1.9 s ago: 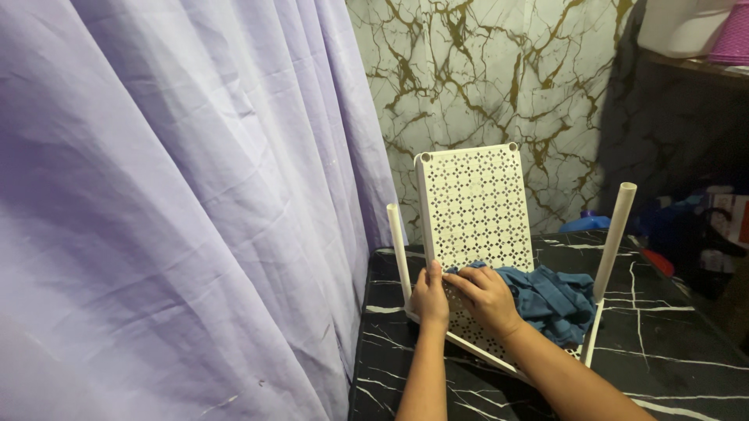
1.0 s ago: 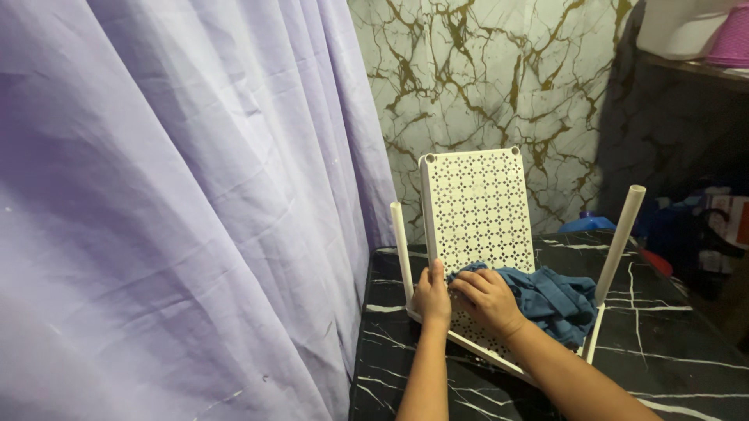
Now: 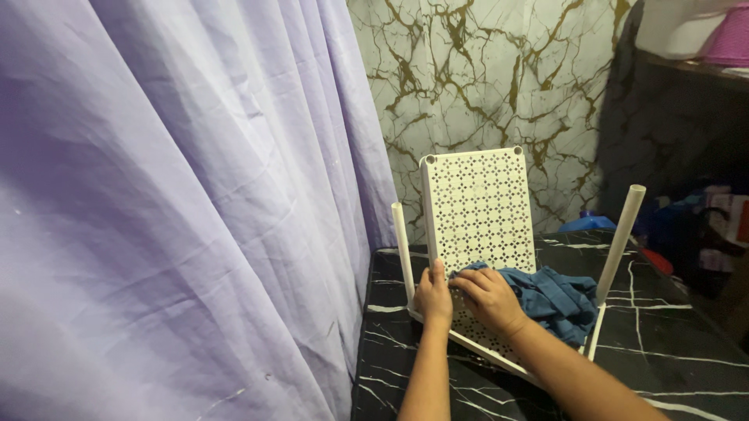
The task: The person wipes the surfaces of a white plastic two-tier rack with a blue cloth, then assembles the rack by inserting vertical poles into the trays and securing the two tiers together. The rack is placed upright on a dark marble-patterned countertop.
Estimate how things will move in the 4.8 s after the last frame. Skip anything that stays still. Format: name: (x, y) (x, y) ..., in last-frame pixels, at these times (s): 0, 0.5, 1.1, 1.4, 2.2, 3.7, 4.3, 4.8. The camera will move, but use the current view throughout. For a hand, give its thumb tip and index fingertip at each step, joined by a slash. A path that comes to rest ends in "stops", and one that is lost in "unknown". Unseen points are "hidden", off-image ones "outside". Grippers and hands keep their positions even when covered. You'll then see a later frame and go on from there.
white perforated plastic tray: (480, 228) (479, 234) (482, 230) (474, 234) (477, 231) (484, 226) (477, 229) (476, 243)
blue cloth: (552, 303) (558, 288) (558, 301) (568, 301) (544, 305) (577, 312) (561, 320) (506, 295)
left hand: (437, 261)/(442, 271) (439, 263)/(442, 274) (440, 260)/(440, 272) (439, 262)/(440, 274) (439, 264)/(438, 270) (462, 267)/(445, 248) (458, 231)/(432, 213) (438, 232)/(428, 219)
right hand: (465, 296)/(453, 280) (476, 235)/(478, 228) (473, 288)/(471, 278) (519, 256)/(524, 254) (531, 247)/(534, 248) (526, 259)/(549, 249) (463, 323)/(461, 301) (470, 212)/(477, 201)

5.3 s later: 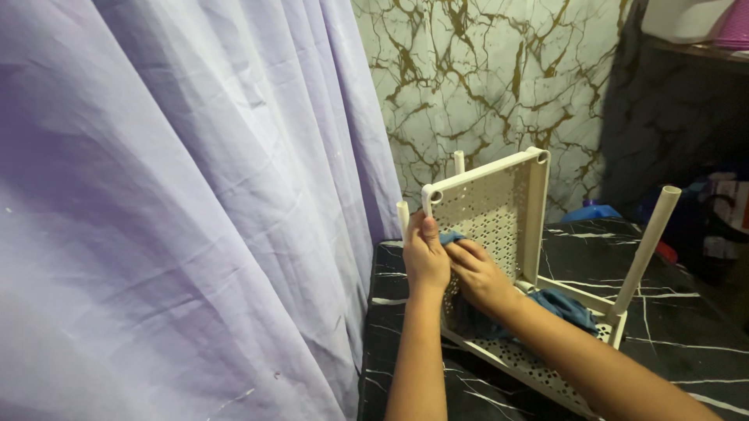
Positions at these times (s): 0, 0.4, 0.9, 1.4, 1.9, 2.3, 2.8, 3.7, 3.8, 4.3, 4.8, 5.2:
white perforated plastic tray: (486, 236) (493, 240) (491, 243) (492, 243) (490, 243) (488, 242) (482, 244) (482, 243) (479, 245) (476, 243) (468, 255) (469, 245)
blue cloth: (532, 304) (508, 314) (520, 321) (507, 313) (503, 320) (506, 321) (501, 316) (503, 305) (499, 306) (494, 303) (507, 297) (485, 325)
left hand: (428, 218)/(431, 209) (432, 219)/(434, 209) (432, 220)/(435, 210) (433, 219)/(435, 216) (438, 222)/(432, 225) (435, 221)/(431, 221) (432, 224)/(425, 214) (412, 220)/(417, 215) stops
right hand: (457, 272)/(442, 256) (446, 241)/(438, 219) (473, 287)/(453, 272) (445, 221)/(435, 203) (446, 214)/(443, 203) (445, 222)/(434, 204) (438, 217)/(437, 206) (436, 197)/(431, 190) (432, 198)/(425, 192) (440, 204)/(436, 197) (511, 195)/(514, 183) (482, 362)/(475, 303)

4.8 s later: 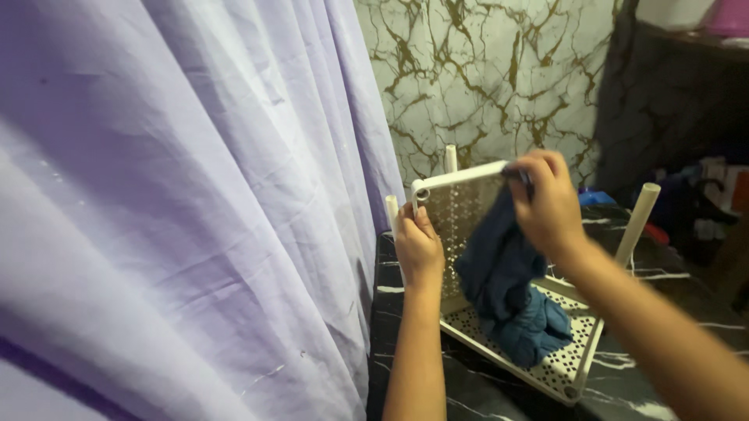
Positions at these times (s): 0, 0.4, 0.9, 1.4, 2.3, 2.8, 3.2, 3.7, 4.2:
white perforated plastic tray: (472, 240) (472, 230) (471, 230) (473, 228) (472, 230) (470, 223) (468, 220) stops
blue cloth: (510, 278) (488, 308) (505, 288) (488, 205) (499, 288) (492, 256) (505, 262) (521, 254) (508, 259)
right hand: (512, 180)/(516, 168) (486, 343)/(478, 287) (523, 293)/(507, 255) (500, 211)/(496, 169) (506, 300)/(499, 264) (503, 268)/(500, 232) (509, 268)/(497, 240) (508, 255)/(491, 234) (509, 266)/(498, 240)

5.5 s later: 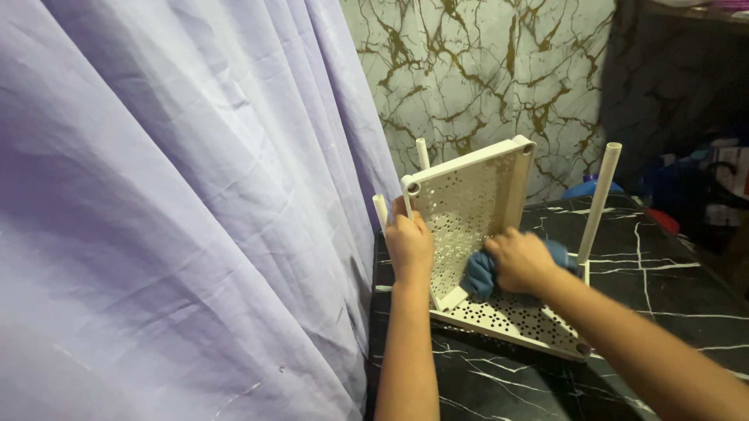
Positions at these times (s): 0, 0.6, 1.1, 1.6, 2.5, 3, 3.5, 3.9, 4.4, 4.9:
blue cloth: (501, 267) (480, 197) (480, 272) (466, 233) (491, 262) (491, 260) (495, 262) (499, 263) (501, 268) (491, 263)
left hand: (414, 209)/(410, 199) (415, 210)/(410, 196) (417, 203)/(415, 197) (422, 204)/(415, 204) (434, 203)/(418, 200) stops
right hand: (507, 270)/(490, 244) (493, 207)/(485, 173) (488, 296)/(456, 273) (476, 234)/(464, 218) (480, 251)/(475, 243) (460, 228)/(463, 215) (457, 234)/(458, 219) (456, 237)/(456, 220) (462, 237)/(459, 220) (472, 222)/(472, 214)

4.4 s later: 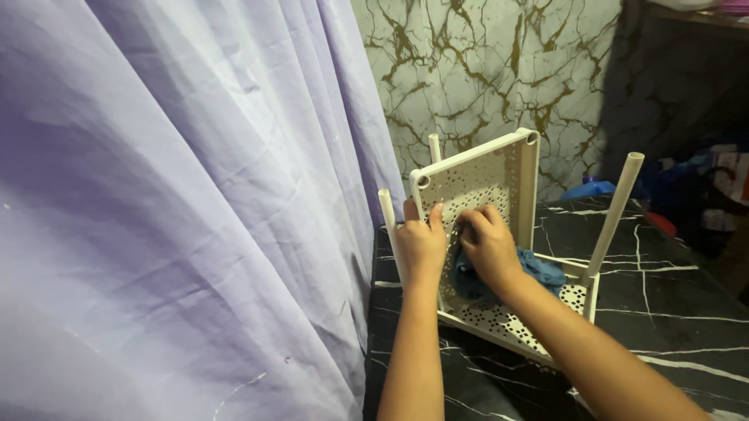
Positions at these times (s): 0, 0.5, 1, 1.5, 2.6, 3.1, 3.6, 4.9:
blue cloth: (503, 269) (493, 263) (495, 265) (514, 289) (499, 269) (499, 270) (503, 271) (506, 274)
left hand: (439, 204)/(426, 202) (442, 203)/(423, 197) (442, 205)/(430, 206) (441, 206)/(427, 200) (446, 204)/(433, 209) (449, 204)/(439, 232) (447, 204)/(436, 225) (450, 206)/(437, 231)
right hand: (465, 237)/(462, 220) (475, 222)/(476, 214) (471, 224)/(472, 212) (476, 269)/(478, 259) (490, 210)/(494, 207) (488, 209)/(497, 205) (496, 205)/(505, 205) (511, 210)/(516, 210)

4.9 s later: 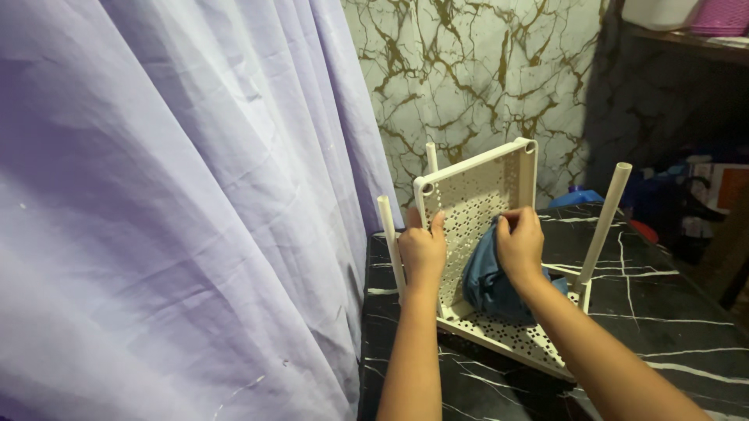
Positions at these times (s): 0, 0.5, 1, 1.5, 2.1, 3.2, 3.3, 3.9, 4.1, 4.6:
blue cloth: (499, 278) (498, 273) (504, 272) (499, 273) (502, 276) (501, 276) (499, 277) (528, 297) (525, 309) (516, 224)
left hand: (443, 213)/(431, 237) (445, 213)/(432, 237) (443, 213)/(431, 235) (443, 213)/(431, 229) (448, 214)/(436, 238) (443, 215)/(429, 222) (445, 214)/(433, 232) (439, 214)/(423, 208) (442, 214)/(431, 224) (450, 215)/(436, 215)
right hand: (502, 217)/(507, 216) (497, 208)/(503, 206) (495, 209)/(499, 207) (500, 206)/(506, 205) (495, 211)/(502, 213) (490, 209)/(498, 210) (488, 210)/(497, 211) (461, 302)/(469, 279) (474, 306)/(472, 289) (483, 205)/(478, 197)

